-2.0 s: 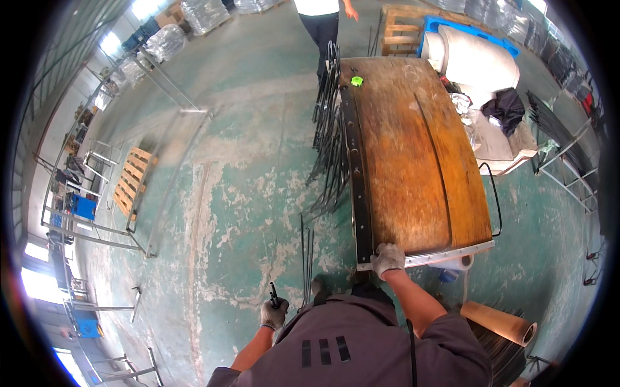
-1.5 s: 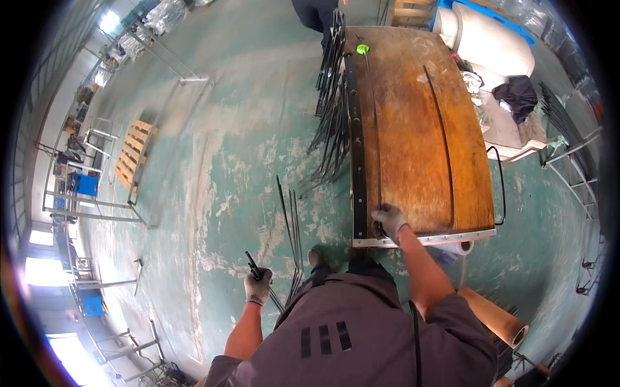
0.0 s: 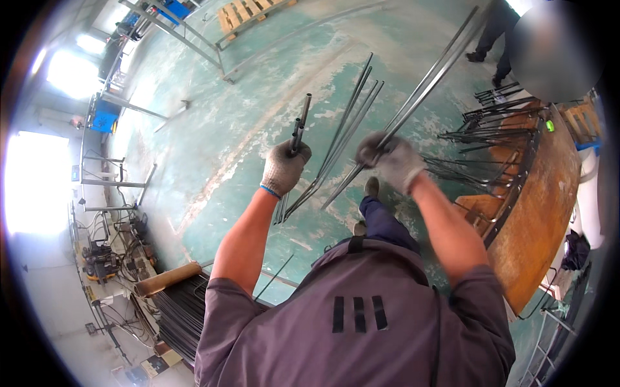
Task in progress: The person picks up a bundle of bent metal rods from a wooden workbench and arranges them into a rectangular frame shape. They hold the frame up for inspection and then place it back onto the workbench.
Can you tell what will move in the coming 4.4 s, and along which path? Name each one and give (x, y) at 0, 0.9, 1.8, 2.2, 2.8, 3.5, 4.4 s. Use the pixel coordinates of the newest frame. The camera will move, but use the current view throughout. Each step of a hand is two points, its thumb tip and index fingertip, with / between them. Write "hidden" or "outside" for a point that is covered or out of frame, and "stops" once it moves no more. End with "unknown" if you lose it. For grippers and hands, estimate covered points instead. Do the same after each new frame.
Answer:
bundle of black U-shaped metal rods: (315, 186) (302, 131) (275, 95) (286, 95) (308, 106) (311, 116) (307, 124)
left hand: (307, 153)/(306, 156) (278, 109)/(281, 106) (235, 105)/(234, 99) (253, 103)/(248, 95) (280, 105)/(276, 102) stops
right hand: (362, 153)/(361, 152) (283, 166)/(286, 164) (319, 76)/(319, 77) (330, 89)/(331, 89) (343, 107)/(348, 105) (345, 111)/(351, 110) (340, 115)/(351, 114)

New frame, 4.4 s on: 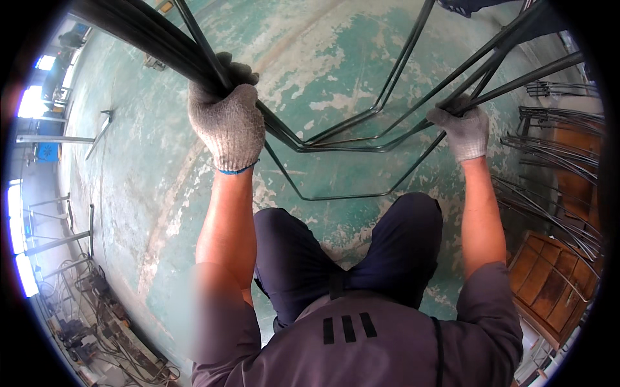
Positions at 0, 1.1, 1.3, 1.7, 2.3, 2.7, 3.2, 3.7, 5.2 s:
left hand: (248, 92)/(231, 59) (250, 88)/(242, 54) (252, 84)/(238, 56) (259, 89)/(248, 62) (259, 88)/(253, 59) (254, 74)/(242, 58) (250, 82)/(235, 69) (253, 75)/(238, 63) (252, 75)/(241, 67)
right hand: (425, 114)/(443, 112) (460, 82)/(463, 80) (461, 77)/(459, 71) (453, 53)/(466, 39) (434, 27)/outside (431, 38)/(430, 22) (432, 71)/(436, 57) (431, 66)/(431, 58) (452, 62)/(472, 39)

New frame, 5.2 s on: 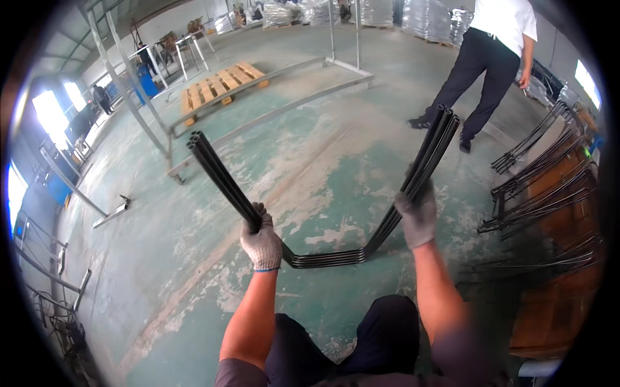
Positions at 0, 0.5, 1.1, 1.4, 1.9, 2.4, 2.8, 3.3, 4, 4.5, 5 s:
bundle of black U-shaped metal rods: (327, 259) (330, 259) (335, 256) (333, 258) (334, 258) (339, 255) (374, 242) (401, 242) (404, 235) stops
left hand: (269, 211)/(261, 203) (272, 208)/(265, 201) (270, 207)/(262, 201) (272, 211)/(265, 205) (279, 217)/(273, 209) (281, 207)/(277, 198) (334, 191)/(332, 181) (367, 179)/(365, 169) (374, 174)/(372, 164) (377, 179)/(372, 168) (379, 186)/(370, 170)
right hand: (402, 194)/(421, 168) (469, 147)/(444, 95) (411, 180)/(435, 143) (390, 200)/(400, 192) (399, 204)/(404, 201) (398, 208)/(403, 207) (443, 214)/(446, 214) (462, 215)/(462, 219) (461, 219)/(463, 220) (462, 221)/(465, 222) (454, 221)/(463, 224)

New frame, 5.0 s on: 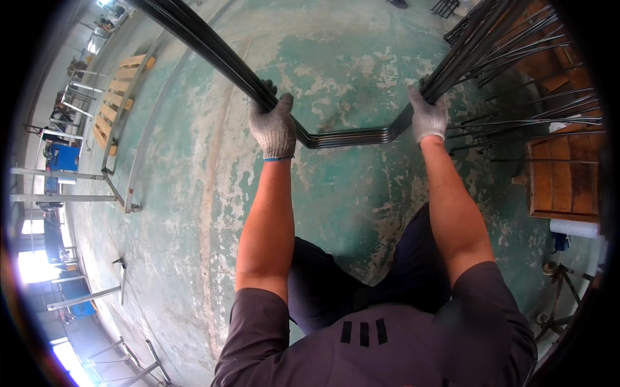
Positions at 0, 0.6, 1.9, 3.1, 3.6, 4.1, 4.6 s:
left hand: (286, 97)/(268, 85) (299, 120)/(289, 114) (301, 133)/(295, 123) (301, 133)/(296, 123) (302, 133)/(297, 124) stops

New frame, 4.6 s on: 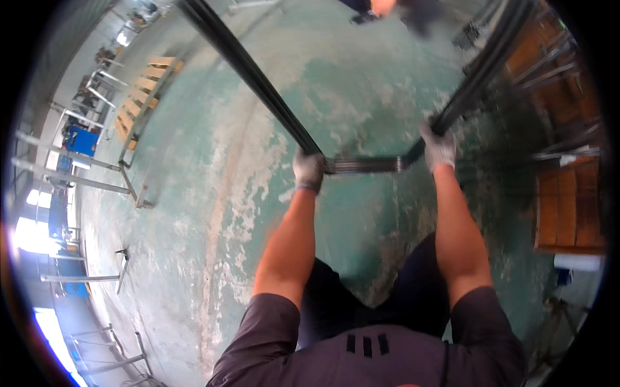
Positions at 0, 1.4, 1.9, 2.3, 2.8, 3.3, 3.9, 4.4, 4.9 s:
left hand: (320, 157)/(317, 147) (314, 155)/(305, 139) (309, 154)/(298, 131) (309, 151)/(297, 128) (312, 146)/(297, 127) (311, 138)/(297, 126) (307, 128)/(296, 123) (301, 129)/(296, 125) (299, 127)/(294, 123)

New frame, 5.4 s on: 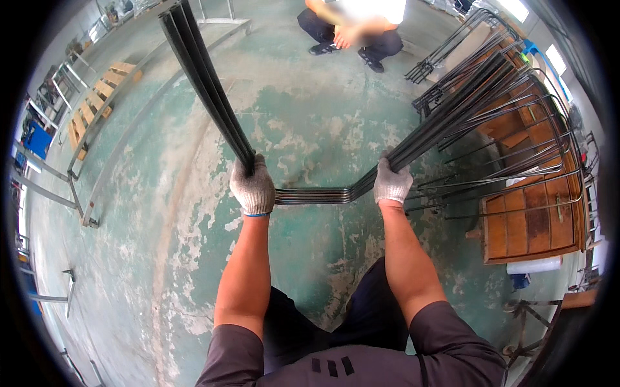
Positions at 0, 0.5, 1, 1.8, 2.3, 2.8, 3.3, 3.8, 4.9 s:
left hand: (257, 157)/(254, 154) (256, 158)/(253, 153) (257, 155)/(255, 157) (260, 151)/(257, 148) (261, 152)/(258, 146) (259, 154)/(257, 149) (255, 158)/(254, 152) (259, 153)/(257, 154) (260, 139)/(245, 131)
right hand: (385, 157)/(388, 152) (382, 155)/(387, 153) (380, 153)/(382, 152) (381, 151)/(384, 147) (382, 152)/(385, 147) (383, 153)/(386, 149) (379, 151)/(380, 153) (378, 153)/(381, 156) (382, 143)/(393, 134)

